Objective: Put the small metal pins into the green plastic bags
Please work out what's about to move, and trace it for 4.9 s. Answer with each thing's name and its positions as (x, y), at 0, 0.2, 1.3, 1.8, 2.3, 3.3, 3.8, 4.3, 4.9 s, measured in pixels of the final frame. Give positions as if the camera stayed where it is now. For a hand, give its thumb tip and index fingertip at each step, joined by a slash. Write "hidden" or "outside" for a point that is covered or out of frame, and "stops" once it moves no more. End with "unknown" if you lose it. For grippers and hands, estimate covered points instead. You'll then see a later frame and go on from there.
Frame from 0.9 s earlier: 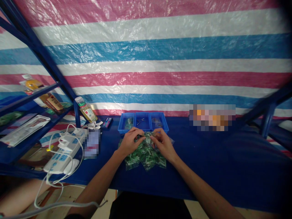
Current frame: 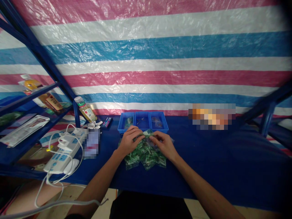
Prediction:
small plastic bag with green contents: (147, 134) (146, 133) (129, 124) stops
left hand: (144, 138)/(145, 135) (143, 135)/(142, 132) (128, 126)/(130, 125) (130, 128)/(131, 129) (135, 130)/(138, 127) (143, 138)/(144, 138) stops
right hand: (151, 137)/(151, 140) (150, 137)/(152, 140) (147, 138)/(146, 140) (142, 137)/(144, 138) (143, 134)/(142, 136) (147, 138)/(146, 138) stops

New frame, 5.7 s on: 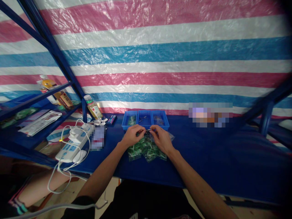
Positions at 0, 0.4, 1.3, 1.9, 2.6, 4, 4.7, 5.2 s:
small metal pin: (147, 130) (148, 130) (148, 130) (148, 132) (148, 131) (131, 117) (134, 112) hidden
left hand: (145, 132)/(146, 133) (145, 132)/(145, 133) (145, 131)/(145, 133) (147, 134)/(147, 135) (147, 133)/(147, 134) (130, 119)/(131, 117) (134, 114)/(133, 114) (140, 118)/(140, 117)

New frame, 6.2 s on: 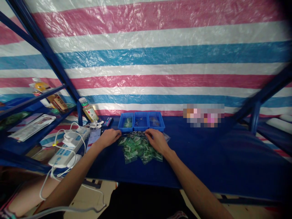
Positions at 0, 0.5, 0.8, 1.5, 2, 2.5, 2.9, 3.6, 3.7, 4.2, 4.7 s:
left hand: (120, 135)/(120, 135) (122, 137)/(122, 136) (137, 136)/(137, 135) (140, 137)/(140, 137) (142, 136)/(143, 136) stops

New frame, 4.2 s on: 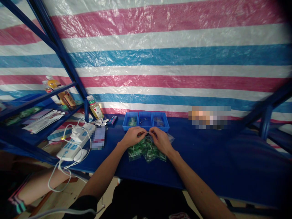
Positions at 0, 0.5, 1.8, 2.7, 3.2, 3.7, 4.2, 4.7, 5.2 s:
small metal pin: (148, 132) (148, 132) (148, 131) (148, 131) (149, 131) (144, 124) hidden hidden hidden
left hand: (146, 134)/(146, 134) (146, 134)/(146, 134) (146, 134)/(146, 135) (146, 133)/(146, 134) (146, 133)/(146, 134) (143, 127)/(144, 125) (146, 132)/(147, 131) (146, 132)/(148, 130) (148, 136)/(148, 133)
right hand: (151, 133)/(149, 133) (151, 132)/(150, 135) (151, 132)/(151, 131) (152, 132)/(150, 131) (154, 130)/(153, 133) (156, 129)/(154, 130) (152, 137)/(155, 136) (154, 135)/(155, 136) (153, 132)/(152, 134)

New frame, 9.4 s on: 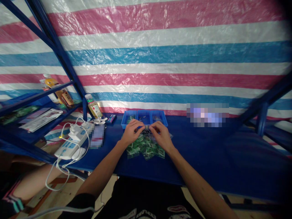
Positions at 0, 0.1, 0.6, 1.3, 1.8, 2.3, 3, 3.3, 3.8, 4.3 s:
small clear zip bag: (147, 129) (147, 129) (148, 128) (148, 129) (150, 128) (156, 122) (157, 119) stops
right hand: (150, 127)/(149, 130) (150, 127)/(150, 130) (151, 127)/(150, 126) (151, 127)/(149, 127) (154, 125)/(154, 124) (160, 122)/(161, 119) (160, 124)/(159, 120) (151, 131)/(150, 132) stops

